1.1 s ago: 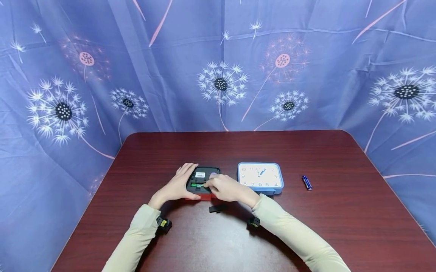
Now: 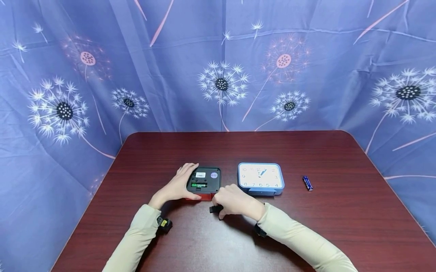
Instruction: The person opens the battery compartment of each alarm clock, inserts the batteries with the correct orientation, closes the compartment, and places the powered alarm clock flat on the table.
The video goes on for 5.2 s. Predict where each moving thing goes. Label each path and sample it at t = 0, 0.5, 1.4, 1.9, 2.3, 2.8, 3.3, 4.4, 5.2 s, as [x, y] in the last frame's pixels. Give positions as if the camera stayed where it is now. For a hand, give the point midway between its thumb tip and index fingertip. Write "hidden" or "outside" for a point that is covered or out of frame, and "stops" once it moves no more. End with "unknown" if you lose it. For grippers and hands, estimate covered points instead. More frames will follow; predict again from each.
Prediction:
black battery cover: [215, 209] [215, 209] [213, 207] [208, 204] [203, 191] [199, 186] [195, 185] stops
right hand: [222, 215] [221, 213] [221, 209] [216, 204] [206, 194] [200, 186] stops

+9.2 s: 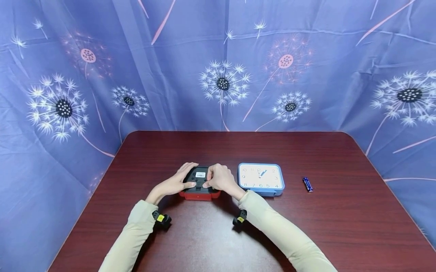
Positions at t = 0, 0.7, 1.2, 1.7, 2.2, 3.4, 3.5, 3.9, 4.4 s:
right hand: [208, 184] [209, 184] [207, 181] [215, 181] [216, 181] [215, 178] [215, 178] [217, 175] [219, 173]

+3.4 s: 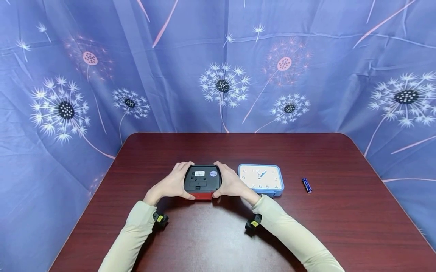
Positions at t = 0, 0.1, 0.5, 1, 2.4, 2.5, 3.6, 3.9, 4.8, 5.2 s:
red alarm clock: [203, 181] [202, 181] [202, 180] [202, 177] [201, 170] [202, 170] [204, 167] [205, 168] [200, 170] [198, 169]
left hand: [197, 181] [197, 181] [197, 180] [197, 177] [198, 173] [198, 173] [201, 169] [203, 165] [201, 163] [198, 162]
right hand: [215, 179] [215, 178] [217, 176] [219, 174] [204, 176] [204, 176] [207, 171] [207, 171] [207, 170] [204, 179]

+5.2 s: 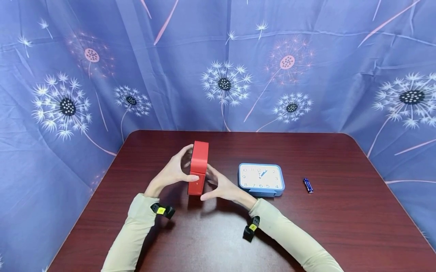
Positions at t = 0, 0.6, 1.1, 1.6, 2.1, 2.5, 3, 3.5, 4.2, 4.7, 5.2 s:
left hand: [199, 161] [198, 159] [195, 155] [192, 156] [192, 160] [192, 162] [192, 164] [191, 166] [188, 166] [189, 169] [189, 173]
right hand: [204, 178] [203, 177] [204, 177] [208, 176] [210, 175] [212, 174] [215, 174] [214, 172] [215, 170] [215, 172] [215, 175]

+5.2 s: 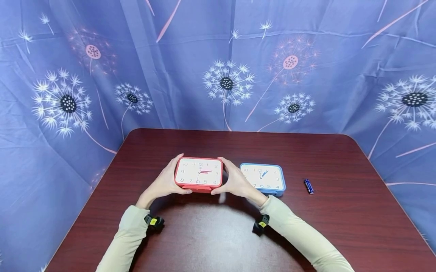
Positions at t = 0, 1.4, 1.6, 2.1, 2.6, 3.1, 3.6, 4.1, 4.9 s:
left hand: [190, 172] [189, 180] [189, 181] [190, 181] [194, 178] [217, 172] [234, 172] [246, 176] [251, 179]
right hand: [217, 175] [215, 181] [215, 181] [215, 181] [216, 178] [237, 165] [261, 171] [276, 176] [277, 180]

